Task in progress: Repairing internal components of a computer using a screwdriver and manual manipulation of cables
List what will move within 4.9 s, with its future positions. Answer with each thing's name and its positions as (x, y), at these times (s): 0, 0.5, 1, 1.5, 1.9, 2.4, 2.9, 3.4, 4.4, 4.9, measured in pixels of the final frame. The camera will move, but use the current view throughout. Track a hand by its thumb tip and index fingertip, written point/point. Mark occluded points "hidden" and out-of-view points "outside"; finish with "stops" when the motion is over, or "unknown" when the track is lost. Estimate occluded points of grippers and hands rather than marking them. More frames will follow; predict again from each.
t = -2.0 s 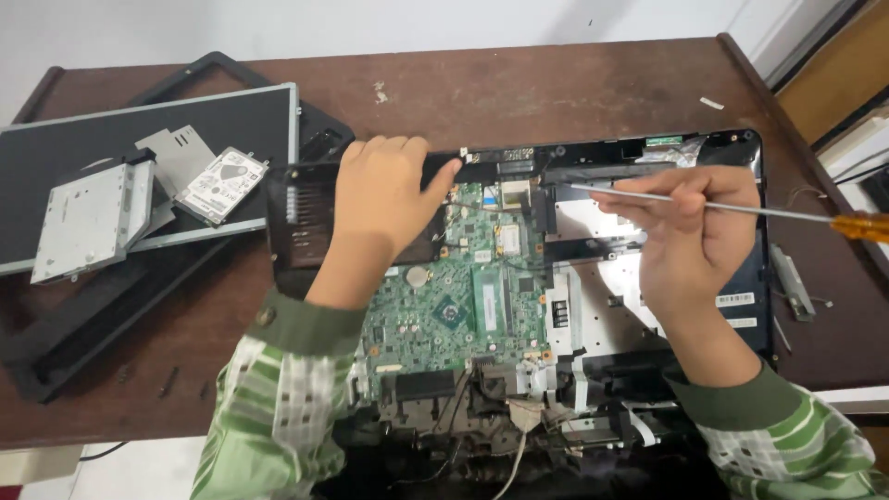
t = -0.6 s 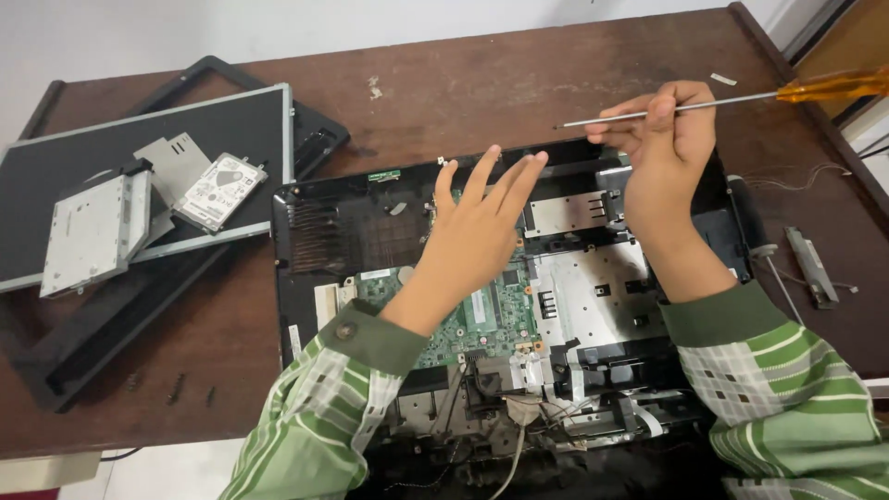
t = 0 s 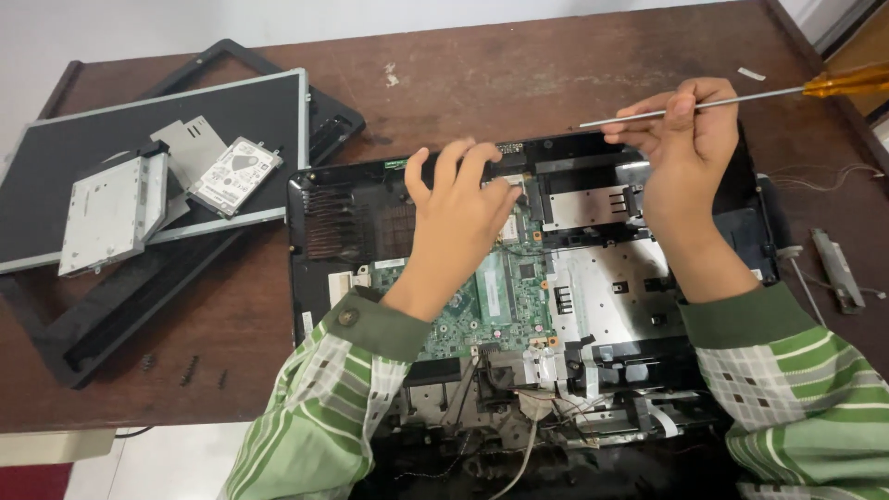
orange-handled screwdriver: (764, 94) (743, 90) (687, 69) (660, 82) (644, 99) (634, 95) (611, 76) (606, 71) (594, 67) (595, 82)
open black computer chassis with motherboard: (533, 322) (537, 307) (527, 286) (521, 283) (521, 282) (521, 283) (524, 288) stops
left hand: (515, 186)/(497, 202) (514, 188)/(457, 142) (518, 187)/(460, 140) (518, 192)/(457, 138) (518, 190)/(455, 136) (518, 191)/(454, 138) (516, 193)/(456, 147) stops
right hand: (686, 94)/(676, 103) (660, 102)/(653, 108) (595, 103)/(592, 114) (579, 115)/(575, 119) (570, 124)/(570, 127) (562, 127)/(570, 127) (561, 118)/(551, 128) (559, 122)/(548, 133) (551, 119)/(552, 130) (558, 124)/(549, 135)

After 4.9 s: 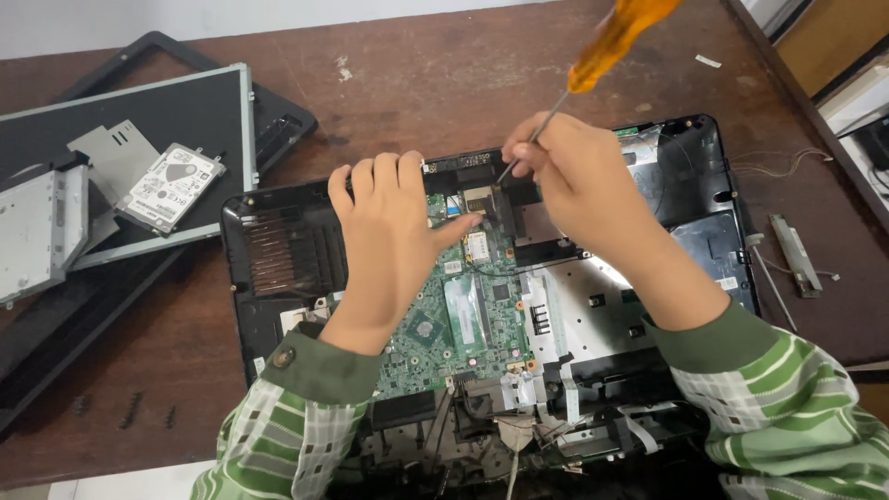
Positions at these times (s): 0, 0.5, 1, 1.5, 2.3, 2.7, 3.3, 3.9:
orange-handled screwdriver: (564, 97) (571, 92) (556, 102) (555, 92) (586, 87) (595, 92) outside outside
open black computer chassis with motherboard: (496, 329) (495, 329) (496, 330) (497, 329) (495, 328) (495, 327) (516, 319) (505, 311)
left hand: (478, 216)/(412, 172) (480, 213)/(412, 171) (479, 215)/(412, 174) (484, 214)/(413, 171) (480, 214)/(410, 171) (481, 213)/(411, 173) (475, 202)/(411, 162) (422, 147)/(408, 166)
right hand: (523, 145)/(514, 156) (528, 140)/(512, 150) (521, 149)/(512, 156) (525, 147)/(508, 157) (511, 150)/(513, 162) (496, 156)/(520, 162) outside outside

